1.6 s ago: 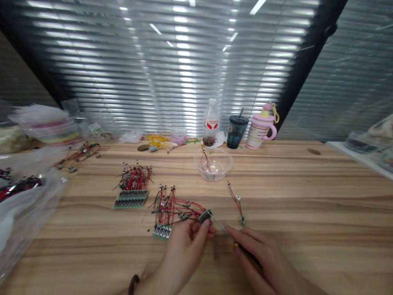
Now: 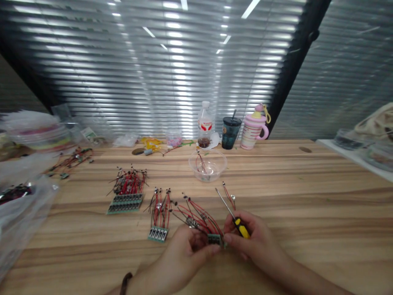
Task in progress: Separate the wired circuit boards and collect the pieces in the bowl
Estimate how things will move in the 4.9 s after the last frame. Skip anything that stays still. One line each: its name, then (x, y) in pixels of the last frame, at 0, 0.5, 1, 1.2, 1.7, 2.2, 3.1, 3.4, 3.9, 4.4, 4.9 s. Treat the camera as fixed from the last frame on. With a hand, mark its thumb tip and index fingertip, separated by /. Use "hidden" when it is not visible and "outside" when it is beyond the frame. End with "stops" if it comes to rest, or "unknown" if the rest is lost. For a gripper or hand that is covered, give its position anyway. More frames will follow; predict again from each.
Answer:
yellow and black screwdriver: (237, 222) (235, 226) (232, 231) (231, 244) (231, 247) (241, 242) (241, 221) (240, 223) (239, 229) (241, 231) (237, 231)
strip of wired circuit boards: (215, 239) (216, 245) (202, 218) (198, 216) (197, 213) (203, 218) (220, 243) (217, 231) (220, 239) (217, 248) (219, 262)
left hand: (221, 247)/(219, 244) (220, 249)/(217, 239) (209, 224)/(201, 232) (208, 217)/(203, 220) (208, 217)/(204, 220) (208, 222)/(210, 232) (221, 250)/(222, 248) (218, 238)/(220, 236) (221, 244)/(222, 236) (214, 243)/(221, 253) (220, 240)/(217, 242)
right hand: (224, 235)/(229, 228) (229, 231)/(226, 228) (235, 238)/(221, 216) (236, 253)/(217, 227) (233, 256)/(213, 231) (233, 237)/(219, 238) (230, 228)/(231, 229) (229, 230)/(230, 231) (231, 236)/(229, 237) (234, 238)/(231, 238) (229, 238)/(225, 235)

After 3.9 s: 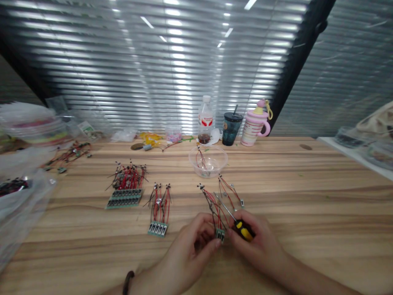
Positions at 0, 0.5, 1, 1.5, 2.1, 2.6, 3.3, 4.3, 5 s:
yellow and black screwdriver: (239, 225) (241, 227) (236, 227) (236, 227) (237, 222) (238, 214) (232, 228) (229, 238) (233, 238)
strip of wired circuit boards: (220, 234) (217, 243) (218, 257) (211, 228) (214, 228) (201, 231) (205, 226) (198, 207) (204, 212)
left hand: (221, 239)/(222, 232) (214, 238)/(221, 248) (219, 235)/(217, 237) (213, 224)/(203, 218) (215, 231)/(209, 219) (205, 215)/(192, 204) (212, 224)/(200, 198) (206, 213)/(199, 209) (210, 218)/(208, 218)
right hand: (231, 231)/(229, 233) (234, 233)/(230, 234) (228, 233)/(225, 231) (230, 229)/(225, 228) (230, 226)/(225, 225) (234, 217)/(229, 216) (221, 233)/(225, 230) (230, 245)/(215, 223) (229, 236)/(218, 239)

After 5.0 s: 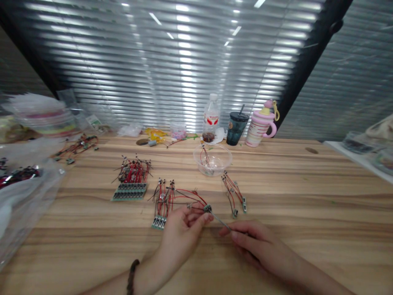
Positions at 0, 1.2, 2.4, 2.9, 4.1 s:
yellow and black screwdriver: (236, 236) (243, 216) (265, 195) (274, 205) (274, 205)
strip of wired circuit boards: (208, 209) (221, 226) (197, 214) (200, 210) (216, 224)
single wired circuit board: hidden (226, 227) (217, 213) (217, 213) hidden
left hand: (213, 215)/(211, 215) (223, 234)/(219, 227) (202, 213)/(199, 192) (217, 226)/(218, 208) (218, 228)/(227, 224)
right hand: (231, 235)/(220, 237) (226, 223)/(229, 220) (266, 196)/(266, 200) (234, 221)/(226, 209) (225, 229)/(222, 217)

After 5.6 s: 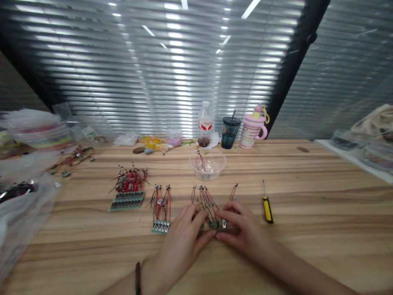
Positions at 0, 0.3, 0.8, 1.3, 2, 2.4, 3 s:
strip of wired circuit boards: (212, 225) (212, 224) (209, 228) (213, 228) (213, 232) (214, 232) (213, 239)
left hand: (211, 230)/(212, 220) (209, 226)/(215, 223) (208, 234)/(213, 226) (213, 235)/(222, 222) (213, 236)/(222, 231) (212, 240)/(218, 230) (211, 245)/(222, 240)
right hand: (218, 236)/(212, 217) (221, 226)/(213, 220) (225, 229)/(222, 213) (225, 233)/(214, 225) (220, 238)/(211, 231) (219, 236)/(216, 229) (219, 242)/(214, 234)

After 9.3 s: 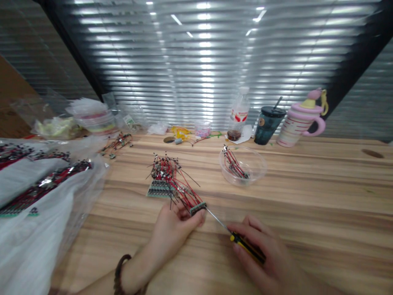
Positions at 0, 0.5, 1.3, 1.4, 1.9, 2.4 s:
yellow and black screwdriver: (237, 238) (242, 233) (244, 230) (244, 223) (238, 233) (238, 238)
right hand: (238, 246)/(224, 231) (240, 236)/(231, 228) (241, 234)/(232, 229) (238, 223)/(234, 219) (241, 242)/(226, 220) (238, 247)/(221, 227)

